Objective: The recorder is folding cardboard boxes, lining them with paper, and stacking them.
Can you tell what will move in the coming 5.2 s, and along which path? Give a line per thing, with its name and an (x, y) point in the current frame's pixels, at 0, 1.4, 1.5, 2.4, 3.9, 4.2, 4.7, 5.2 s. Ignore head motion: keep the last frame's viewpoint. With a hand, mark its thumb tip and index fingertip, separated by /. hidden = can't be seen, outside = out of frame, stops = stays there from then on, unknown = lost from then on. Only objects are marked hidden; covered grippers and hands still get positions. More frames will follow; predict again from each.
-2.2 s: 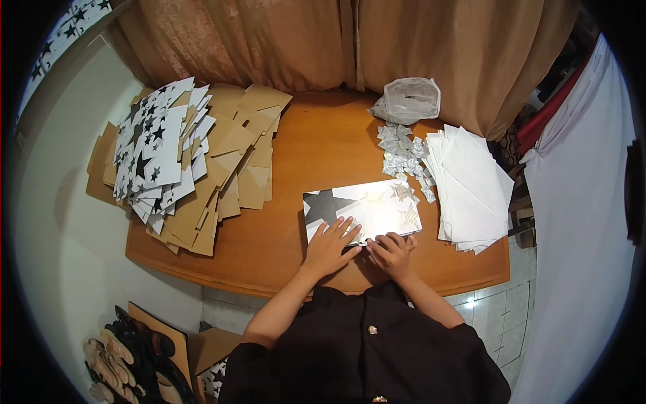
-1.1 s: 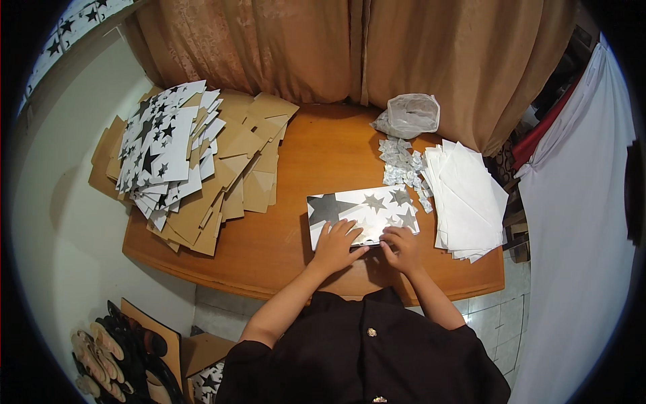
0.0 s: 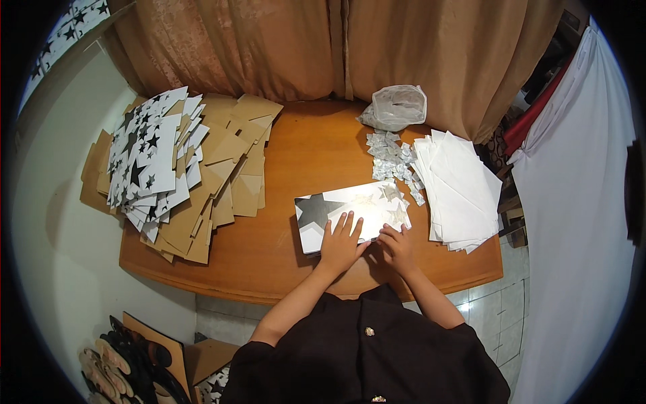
assembled star-patterned shoe box: (351, 215) (338, 222) (333, 223) (291, 256) hidden hidden hidden hidden
left hand: (369, 245)/(361, 220) (339, 243)/(338, 229) (328, 246)/(327, 234) (291, 298)/(260, 280) unknown
right hand: (380, 244)/(381, 239) (379, 204)/(387, 193) (377, 216)/(387, 206) (356, 300)/(354, 242) unknown

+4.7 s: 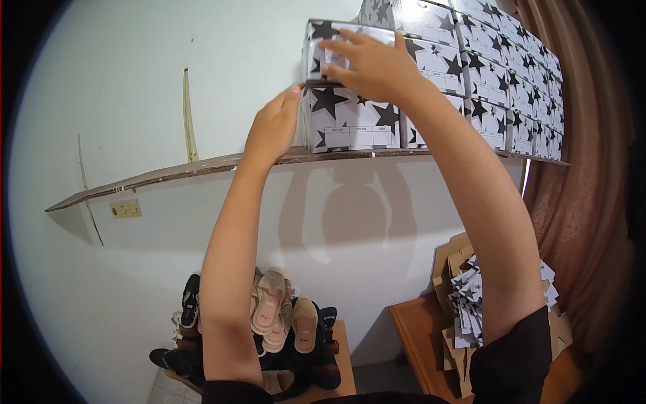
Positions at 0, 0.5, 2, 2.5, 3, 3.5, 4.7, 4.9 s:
assembled star-patterned shoe box: (349, 55) (335, 57) (305, 53) (305, 53) (305, 53) hidden hidden hidden
star-patterned cardboard box blank: (472, 286) (472, 286) (472, 286) (472, 286) (491, 292) (545, 286) hidden outside
left hand: (295, 88)/(297, 88) (319, 118)/(302, 134) (286, 105)/(265, 88) (266, 113)/(251, 89) (501, 320)/(511, 308) (517, 250)/(513, 242) (556, 387)/(559, 389) (543, 385)/(547, 383)
right hand: (329, 70)/(327, 42) (345, 81)/(347, 55) (523, 237)/(525, 214) (494, 341)/(508, 307) (522, 325)/(523, 321) (567, 359)/(584, 351) unknown

